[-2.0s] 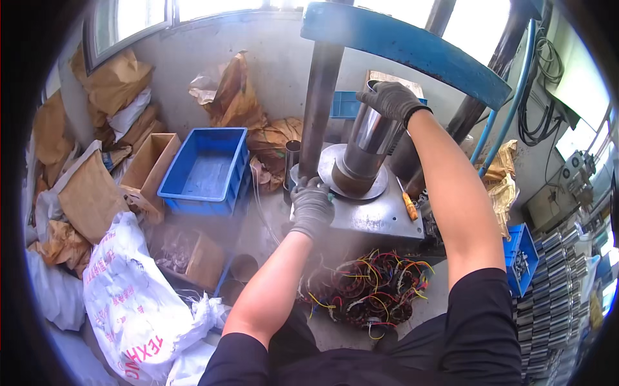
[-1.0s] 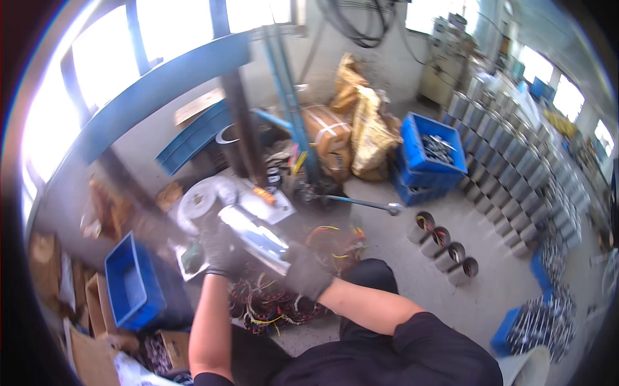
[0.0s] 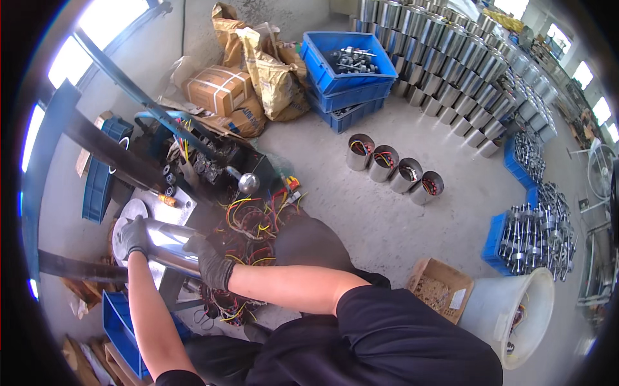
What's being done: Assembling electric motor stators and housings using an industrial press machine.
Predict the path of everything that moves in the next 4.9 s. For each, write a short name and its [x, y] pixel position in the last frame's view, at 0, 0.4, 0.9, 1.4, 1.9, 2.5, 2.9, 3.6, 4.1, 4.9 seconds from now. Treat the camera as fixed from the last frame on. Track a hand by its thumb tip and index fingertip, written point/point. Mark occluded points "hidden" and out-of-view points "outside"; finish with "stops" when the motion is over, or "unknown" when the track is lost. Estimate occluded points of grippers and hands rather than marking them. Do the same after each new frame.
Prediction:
shiny steel motor housing with stator: [179, 248] [185, 244] [192, 245] [187, 239] [182, 247] [204, 247] [194, 249] [194, 249] [179, 252] [196, 247]
stepped steel press mandrel: [148, 235] [151, 232] [154, 236] [156, 226] [152, 231] [161, 234] [153, 248] [153, 235] [144, 239] [154, 237]
left hand: [141, 217]/[135, 224] [142, 209]/[139, 220] [131, 237]/[132, 227] [146, 202]/[142, 200] [145, 210]/[141, 215] [149, 207]/[148, 216] [138, 238]/[143, 239] [137, 240]/[132, 237] [145, 215]/[138, 225] [137, 224]/[142, 229]
right hand: [189, 241]/[191, 244] [185, 259]/[179, 248] [196, 263]/[199, 270] [184, 251]/[185, 255] [182, 259]/[186, 263] [212, 221]/[196, 236] [205, 243]/[197, 239] [199, 269]/[196, 273] [189, 262]/[189, 268] [206, 223]/[188, 237]

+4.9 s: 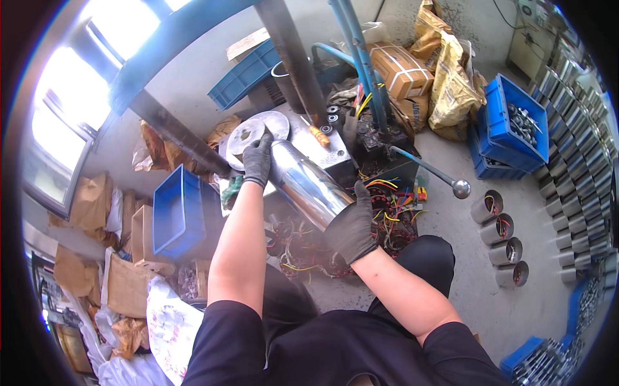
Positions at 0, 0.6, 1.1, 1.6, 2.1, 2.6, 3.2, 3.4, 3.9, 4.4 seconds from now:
shiny steel motor housing with stator: [317, 194] [286, 194] [300, 195] [316, 208] [458, 222] [461, 289] [460, 289] [461, 287] [488, 306] [476, 299]
stepped steel press mandrel: [281, 159] [255, 159] [277, 162] [286, 164] [301, 170] [281, 169] [271, 167] [262, 165] [260, 164] [237, 163]
left hand: [266, 136]/[265, 143] [226, 153]/[232, 150] [280, 139]/[273, 142] [278, 134]/[270, 139] [276, 133]/[268, 138] [264, 131]/[257, 133] [264, 128]/[262, 132] [255, 127]/[252, 128] [255, 127]/[252, 133] [232, 123]/[228, 130]
right hand: [354, 183]/[323, 182] [344, 196]/[318, 187] [330, 199]/[319, 191] [347, 212]/[330, 197] [460, 222]/[449, 212] [448, 283]/[452, 285] [454, 297]/[455, 295] [452, 293]/[455, 293] [483, 303]/[492, 302] [491, 303]/[483, 305]

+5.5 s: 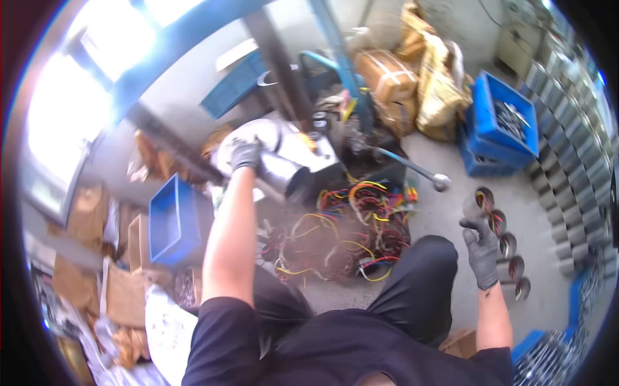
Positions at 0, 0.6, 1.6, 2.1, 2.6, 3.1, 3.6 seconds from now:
stepped steel press mandrel: [281, 175] [278, 175] [270, 175] [275, 173] [269, 174] [275, 173] [274, 173]
left hand: [232, 141]/[227, 141] [269, 166]/[256, 155] [260, 167]/[249, 152] [261, 164]/[249, 150] unknown
right hand: [457, 232]/[456, 221] [299, 172]/[292, 170] [288, 201]/[291, 199] [290, 171]/[300, 171] [298, 181]/[303, 181] [285, 189]/[290, 194] [298, 189]/[306, 196]

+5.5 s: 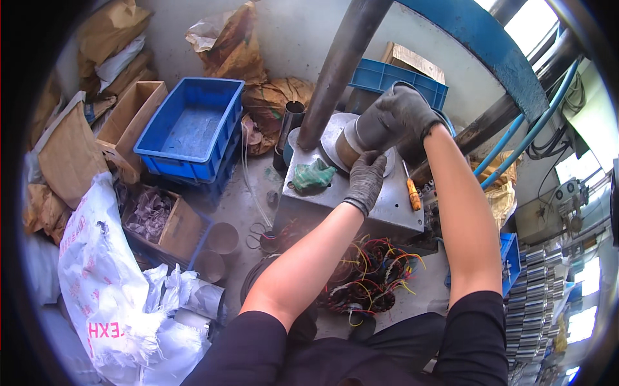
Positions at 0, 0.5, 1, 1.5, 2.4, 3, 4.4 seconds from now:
stepped steel press mandrel: [373, 128] [377, 122] [382, 115] [384, 117] stops
wound stator with colored wires: hidden hidden hidden [348, 296] [338, 294] [433, 279] [429, 254]
left hand: [394, 156]/[392, 154] [387, 162]/[377, 144] [389, 164]/[378, 147] [373, 156]/[361, 141] [392, 229]/[394, 209] [391, 242]/[381, 235] [411, 249]/[408, 233]
right hand: [392, 109]/[393, 107] [374, 95]/[379, 91] [427, 112]/[412, 88] [366, 261]/[365, 253] [330, 306]/[331, 297] [428, 280]/[419, 265] [433, 254]/[391, 250]

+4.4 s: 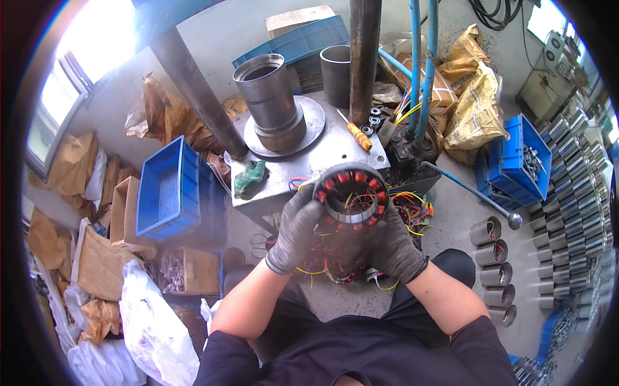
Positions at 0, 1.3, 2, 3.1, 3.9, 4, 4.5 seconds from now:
wound stator with colored wires: [350, 197] [374, 211] [363, 227] [367, 217] [385, 207] [392, 204] [397, 205]
left hand: [324, 202]/[335, 184] [357, 216]/[365, 207] [347, 216]/[337, 195] [357, 210]/[347, 189] [366, 214]/[360, 186] [375, 227]/[364, 184] [376, 240]/[373, 206]
right hand: [387, 190]/[343, 206] [389, 213]/[370, 189] [342, 256]/[349, 194] [395, 195]/[369, 190] [403, 190]/[381, 182] [409, 186]/[384, 178] [403, 184]/[376, 174]

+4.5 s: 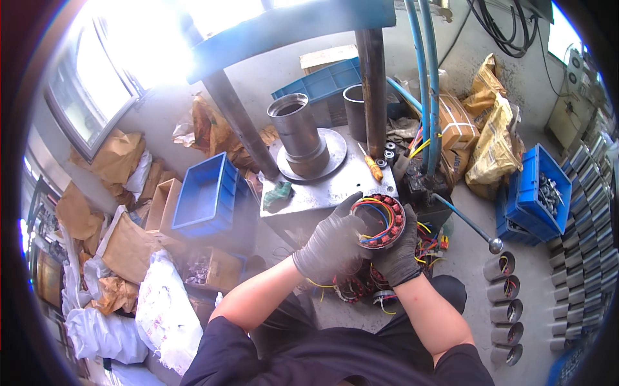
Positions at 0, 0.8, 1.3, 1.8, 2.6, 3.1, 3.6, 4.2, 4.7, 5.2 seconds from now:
wound stator with colored wires: [377, 222] [282, 98] [288, 99] [291, 97] [284, 98] [284, 98] [284, 98] [284, 98] hidden hidden
empty shiny steel motor housing: hidden hidden hidden hidden [241, 296] [259, 287] [275, 285] [231, 182] [258, 90] [271, 79]
press lever with ball knob: [467, 220] [467, 220] [467, 220] [467, 220] [467, 220] [467, 220] [481, 213] [463, 187] [452, 169] [457, 180]
left hand: [370, 256]/[369, 226] [294, 109]/[281, 100] [294, 113]/[282, 102] [299, 107]/[284, 99] [242, 308]/[245, 306] [271, 289]/[264, 286] [262, 291]/[261, 287] [205, 209]/[201, 205] [243, 125]/[242, 117] [254, 73]/[253, 67]
right hand: [396, 209]/[375, 199] [379, 222]/[368, 222] [390, 219]/[376, 222] [387, 228]/[371, 233] [389, 251]/[375, 234] [417, 232]/[410, 218] [514, 244]/[522, 228] [489, 175]/[512, 155] [469, 142]/[496, 116] [480, 143]/[486, 133]

